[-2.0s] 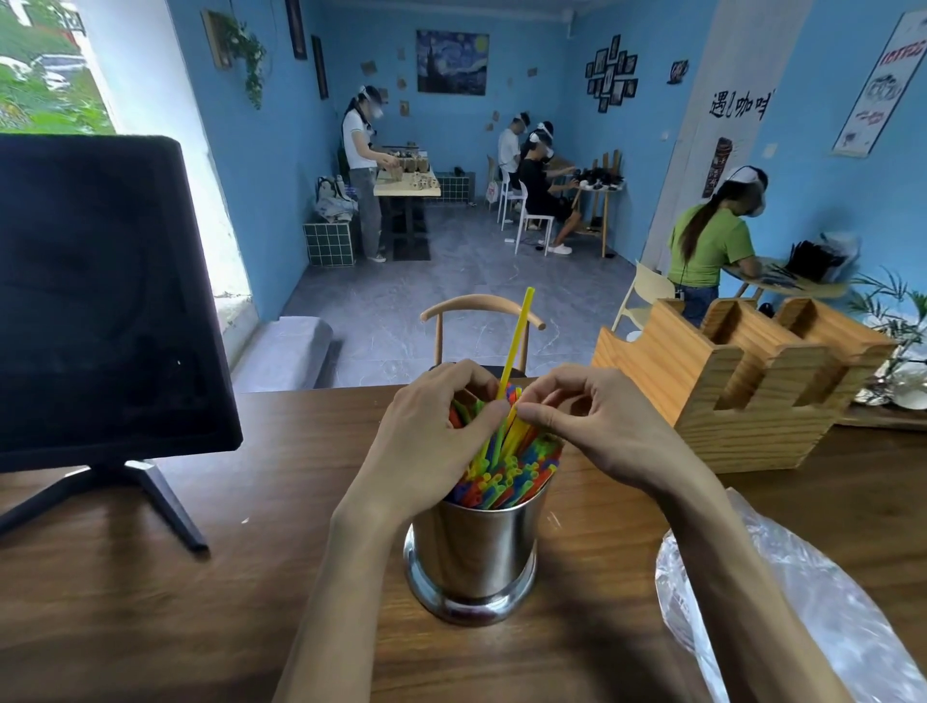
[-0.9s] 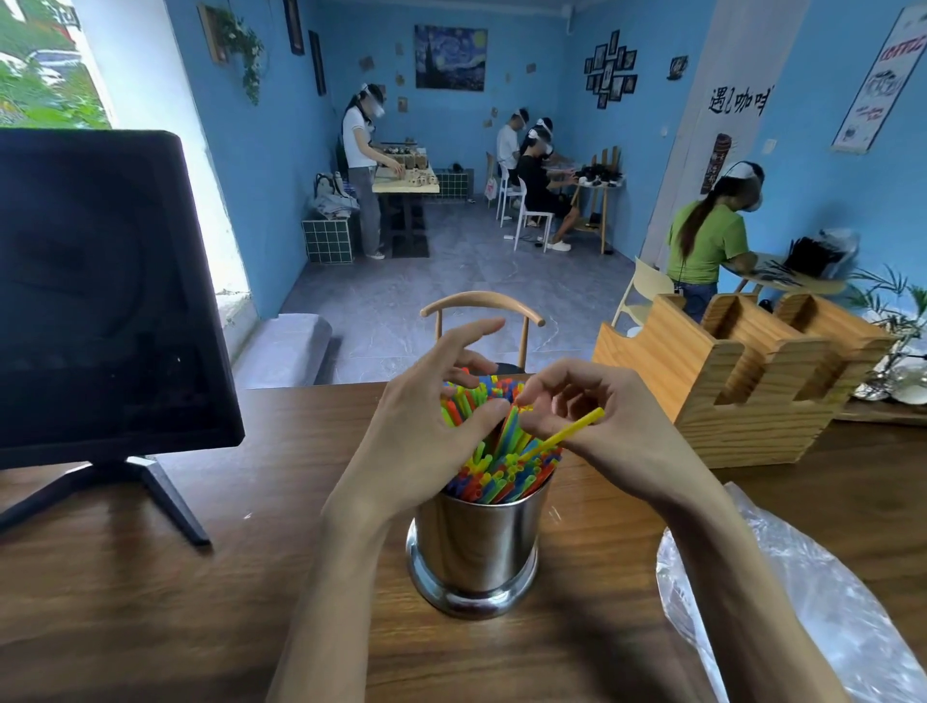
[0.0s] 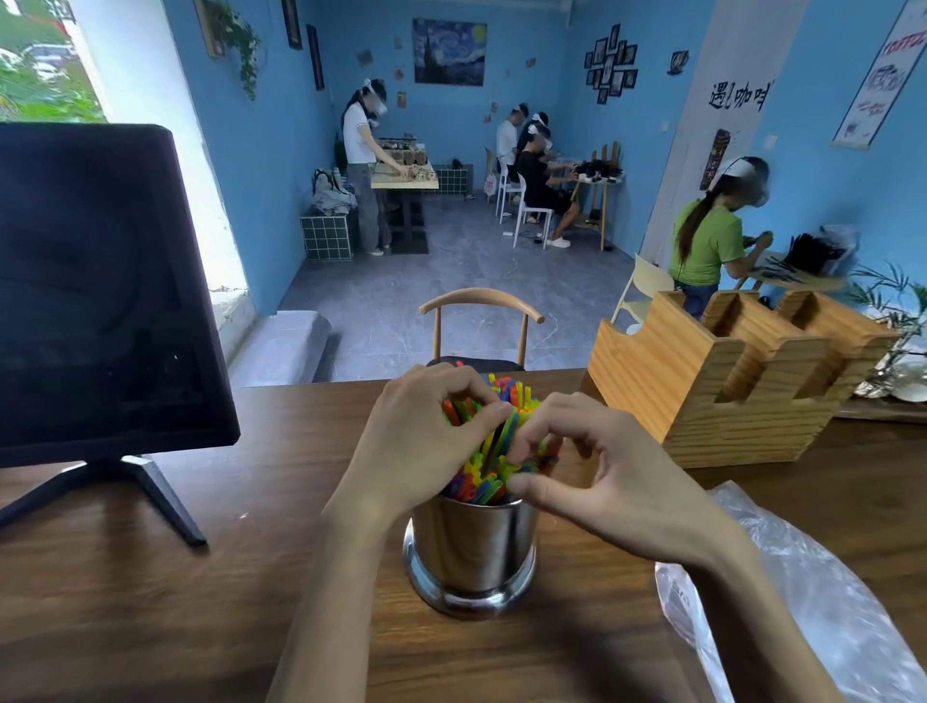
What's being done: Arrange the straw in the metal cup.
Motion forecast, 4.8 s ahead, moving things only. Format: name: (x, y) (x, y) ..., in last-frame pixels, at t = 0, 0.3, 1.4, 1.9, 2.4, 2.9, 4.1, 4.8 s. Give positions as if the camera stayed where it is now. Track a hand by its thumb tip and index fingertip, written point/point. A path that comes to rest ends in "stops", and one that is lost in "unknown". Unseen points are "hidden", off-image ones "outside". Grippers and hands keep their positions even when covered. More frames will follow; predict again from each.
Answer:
green plastic straw: hidden hidden hidden hidden hidden hidden (590, 326) (418, 364)
yellow plastic straw: hidden hidden hidden hidden hidden hidden (585, 336) (414, 372)
left hand: (509, 403)/(497, 412) (507, 400)/(496, 407) (502, 396)/(499, 401) (504, 394)/(500, 402) (500, 393)/(499, 398) (499, 396)/(499, 399) (505, 398)/(511, 377) (353, 307)/(306, 287)
right hand: (508, 485)/(517, 466) (502, 501)/(503, 464) (498, 467)/(496, 444) (501, 473)/(488, 440) (498, 481)/(490, 446) (491, 472)/(492, 455) (660, 281)/(672, 256) (531, 444)/(519, 422)

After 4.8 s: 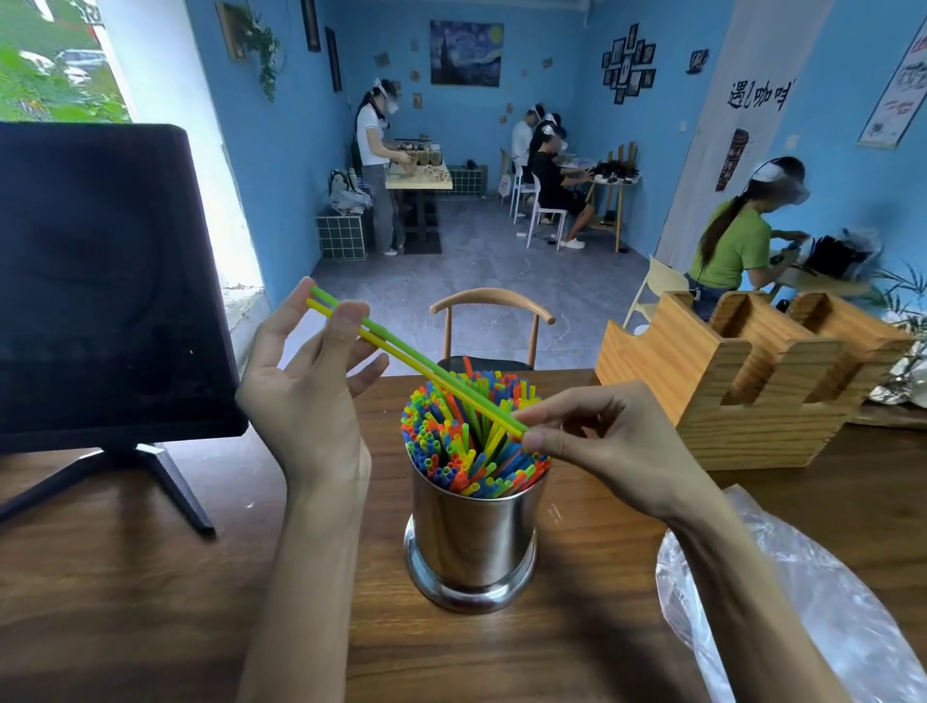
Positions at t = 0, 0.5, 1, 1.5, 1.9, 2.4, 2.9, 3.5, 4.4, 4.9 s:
green plastic straw: (417, 358) (423, 359) (435, 348) (440, 348) (422, 346) (441, 366) hidden hidden hidden hidden
yellow plastic straw: (413, 365) (416, 367) (395, 361) (409, 363) (420, 366) (435, 369) hidden hidden hidden hidden
right hand: (528, 439)/(516, 417) (515, 453)/(514, 441) (556, 386)/(551, 372) (561, 392)/(556, 381) (536, 416)/(527, 403) (498, 444)/(495, 426) (521, 419)/(513, 416) (522, 416)/(516, 389) (467, 363)/(464, 356) (471, 333)/(460, 331)

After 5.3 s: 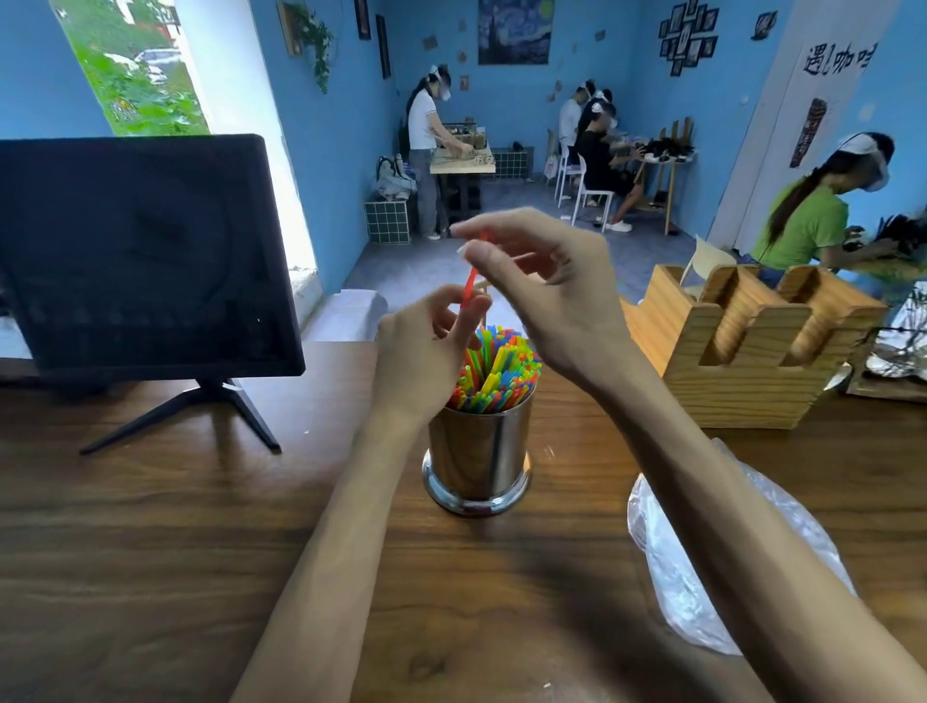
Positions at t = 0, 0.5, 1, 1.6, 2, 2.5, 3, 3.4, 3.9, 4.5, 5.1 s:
red plastic straw: (471, 283) (437, 303) (473, 314) hidden hidden hidden hidden hidden hidden hidden hidden
left hand: (483, 289)/(479, 293) (419, 273)/(367, 248) (466, 280)/(445, 211) (509, 360)/(502, 370) (501, 351)/(505, 332) (504, 354)/(507, 338) (501, 351)/(500, 343) (490, 351)/(497, 337) (486, 358)/(473, 346) (505, 359)/(498, 348) (502, 390)/(494, 380)
right hand: (471, 246)/(461, 226) (508, 378)/(510, 370) (514, 382)/(508, 372) (536, 338)/(536, 319) (523, 348)/(519, 344) (521, 351)/(514, 341) (508, 357)/(509, 349) (507, 357)/(507, 352) (508, 356)/(507, 349) (509, 375)/(503, 348) (503, 357)/(510, 353)

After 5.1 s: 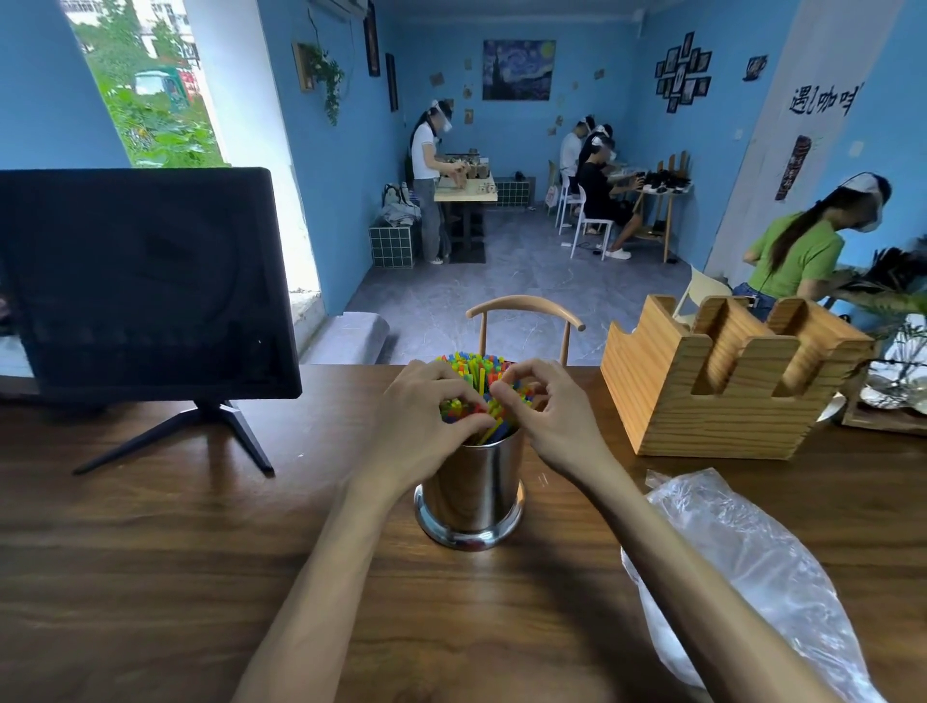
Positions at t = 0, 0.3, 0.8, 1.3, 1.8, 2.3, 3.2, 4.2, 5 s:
left hand: (493, 417)/(485, 407) (477, 401)/(469, 388) (460, 398)/(461, 375) (458, 390)/(471, 373) (454, 407)/(475, 391) (450, 348)/(443, 337) (501, 442)/(485, 419) (483, 375)/(491, 359) (488, 398)/(494, 393)
right hand: (494, 384)/(501, 380) (502, 407)/(502, 374) (514, 409)/(518, 393) (513, 412)/(507, 391) (509, 412)/(505, 394) (513, 391)/(501, 385) (485, 434)/(487, 422) (470, 410)/(475, 405) (495, 389)/(482, 385)

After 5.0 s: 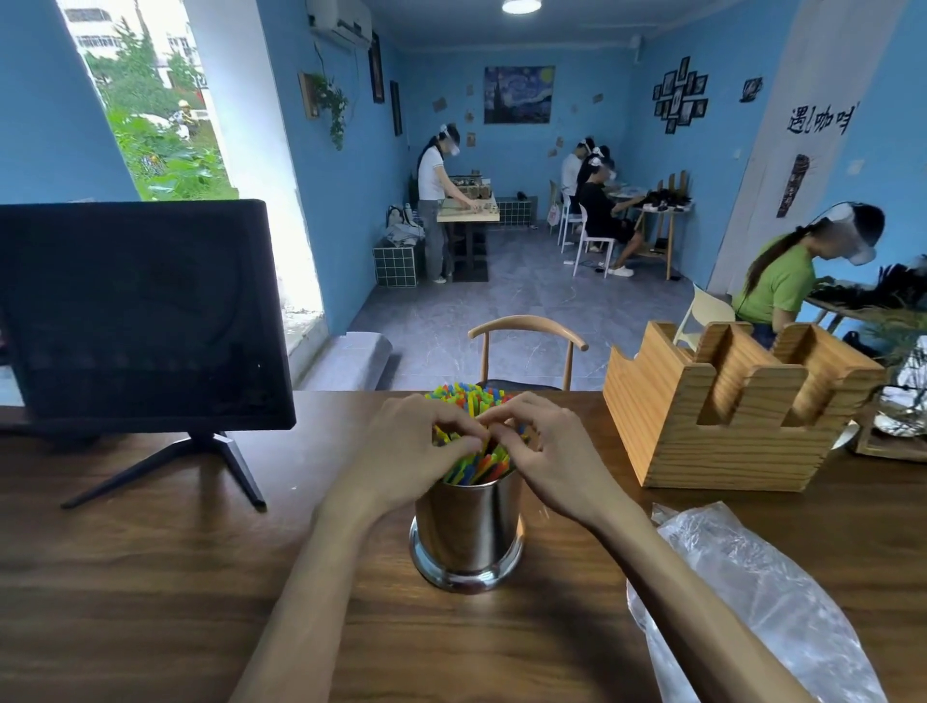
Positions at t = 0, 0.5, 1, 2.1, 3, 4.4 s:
yellow plastic straw: hidden hidden hidden (430, 348) (446, 363) hidden
left hand: (482, 435)/(489, 429) (460, 371)/(463, 349) (476, 391)/(488, 371) (389, 316)/(343, 300) (382, 342)/(356, 349) (470, 359)/(469, 348)
right hand: (490, 424)/(477, 420) (492, 396)/(488, 389) (482, 392)/(491, 385) (491, 394)/(485, 386) (535, 360)/(510, 356) (475, 415)/(486, 393)

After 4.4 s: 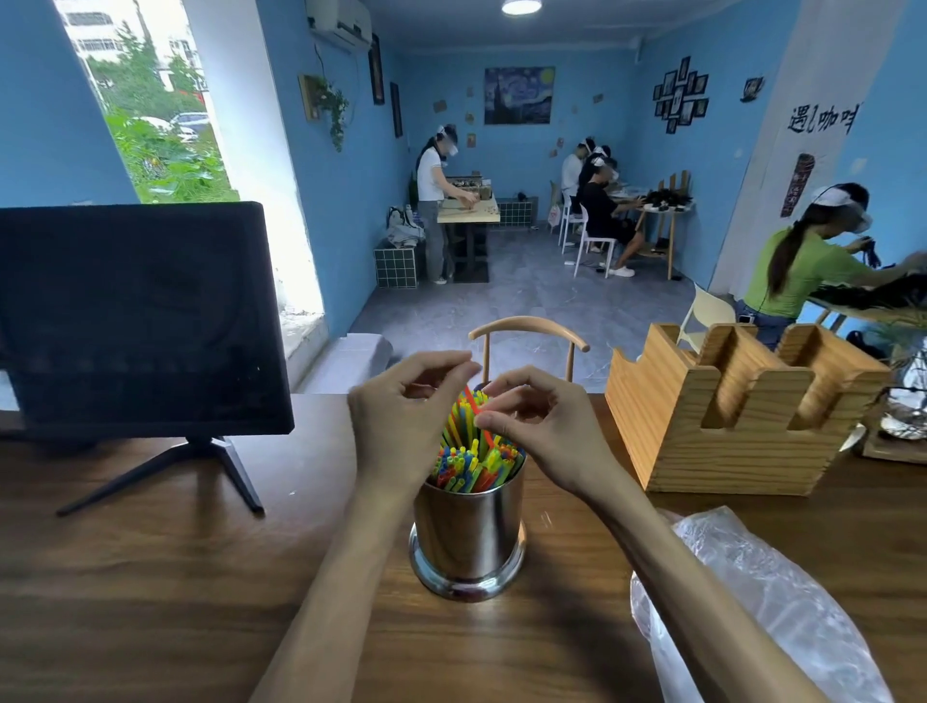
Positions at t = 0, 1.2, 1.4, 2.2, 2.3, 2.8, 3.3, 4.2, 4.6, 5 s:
yellow plastic straw: hidden hidden hidden hidden hidden (488, 395) (424, 342) hidden hidden hidden
left hand: (471, 365)/(470, 354) (485, 427)/(487, 420) (486, 425)/(489, 420) (487, 417)/(491, 415) (486, 418)/(489, 416) (500, 403)/(488, 387) (402, 318)/(357, 300) (455, 390)/(457, 401) stops
right hand: (476, 421)/(488, 399) (515, 411)/(514, 413) (518, 405)/(515, 408) (502, 418)/(508, 415) (496, 415)/(505, 415) (485, 369)/(484, 370) (495, 380)/(477, 395) (471, 395)/(475, 414) (508, 421)/(502, 420) (500, 423)/(504, 421)

